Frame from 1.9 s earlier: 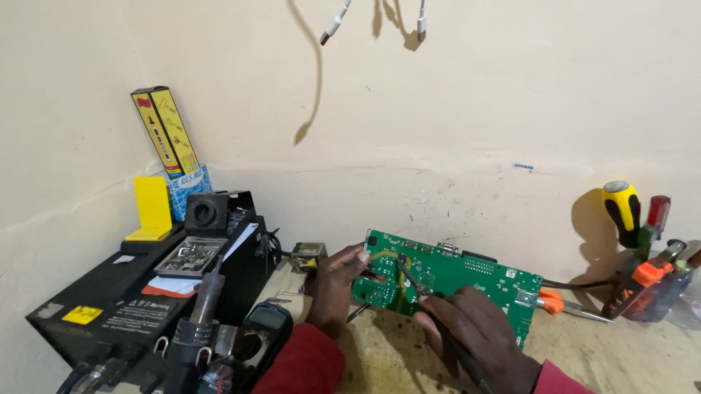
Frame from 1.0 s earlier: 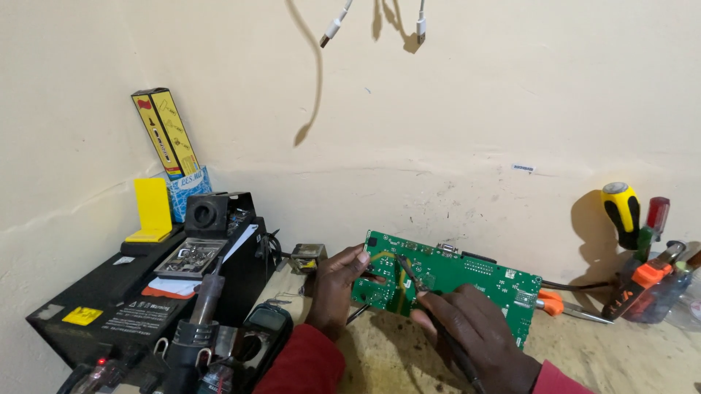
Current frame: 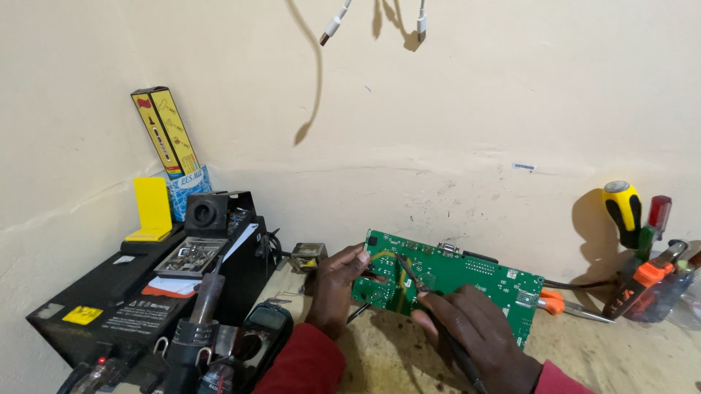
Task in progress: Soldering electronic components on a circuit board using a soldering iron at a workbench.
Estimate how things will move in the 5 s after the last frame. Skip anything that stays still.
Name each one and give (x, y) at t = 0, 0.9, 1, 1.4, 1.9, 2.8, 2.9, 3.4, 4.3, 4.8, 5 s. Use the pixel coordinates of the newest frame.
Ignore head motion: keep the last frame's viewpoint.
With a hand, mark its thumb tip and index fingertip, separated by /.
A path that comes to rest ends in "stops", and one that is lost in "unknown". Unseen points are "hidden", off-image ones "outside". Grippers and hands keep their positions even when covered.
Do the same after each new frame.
black soldering iron: (444, 327) (448, 326) (449, 327) (449, 327) (451, 326) (449, 335) (450, 340) (452, 334) (444, 348) (439, 350) (437, 348)
right hand: (413, 322)/(419, 296) (421, 318)/(426, 297) (420, 320)/(425, 296) (421, 318)/(428, 296) (423, 317)/(429, 296) (421, 327)/(424, 309) (425, 327)/(428, 316) (426, 323)/(431, 308) (414, 334)/(420, 318) (407, 337)/(413, 318) (407, 334)/(413, 316)

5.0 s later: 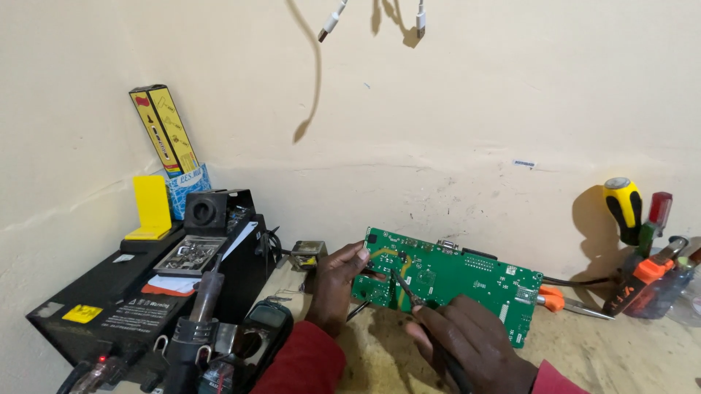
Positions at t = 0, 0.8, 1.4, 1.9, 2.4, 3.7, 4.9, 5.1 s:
black soldering iron: (437, 345) (432, 330) stops
right hand: (407, 331)/(412, 313) (403, 323)/(406, 300) (401, 323)/(405, 297) stops

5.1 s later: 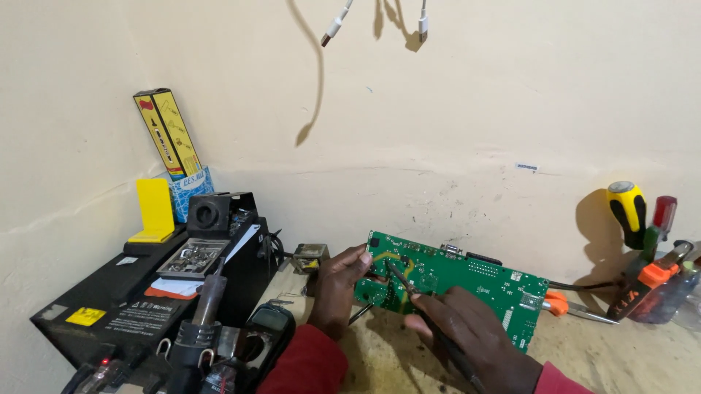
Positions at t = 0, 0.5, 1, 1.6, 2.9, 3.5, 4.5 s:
green circuit board: (450, 289) (451, 288) (455, 291) (452, 292) (456, 295) (455, 296) (565, 315)
black soldering iron: (437, 332) (458, 333) (463, 332) (441, 336) (465, 319) (451, 325) (466, 259)
left hand: (366, 253)/(365, 242) (369, 254)/(376, 244) (375, 259)/(382, 265) (376, 254)/(384, 263) (371, 257)/(380, 265) (371, 257)/(377, 268) (447, 270)/(438, 290)
right hand: (408, 328)/(410, 299) (430, 323)/(431, 303) (435, 320)/(438, 304) (419, 333)/(415, 312) (430, 306)/(441, 328) (417, 315)/(421, 307) (422, 255)/(422, 242)

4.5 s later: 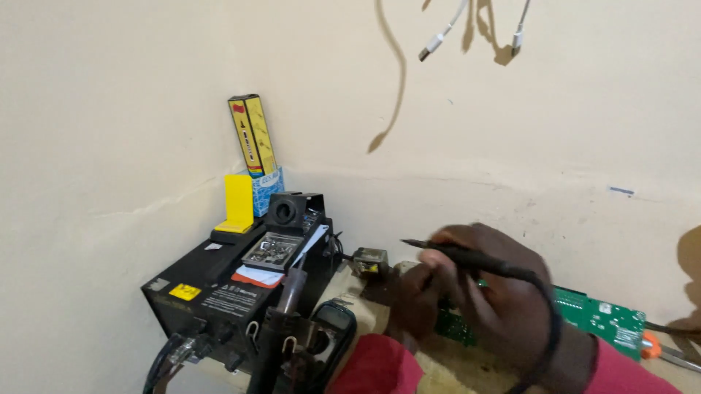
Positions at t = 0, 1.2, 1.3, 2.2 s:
green circuit board: (561, 312) (454, 292) (448, 291) (438, 326)
black soldering iron: (473, 259) (191, 223) stops
left hand: (446, 268)/(437, 289) (382, 256)/(394, 258) (377, 254)/(385, 256) (367, 274)/(378, 271)
right hand: (430, 256)/(428, 243) (437, 231)/(431, 211) (454, 259)/(454, 240) (478, 365)/(475, 351)

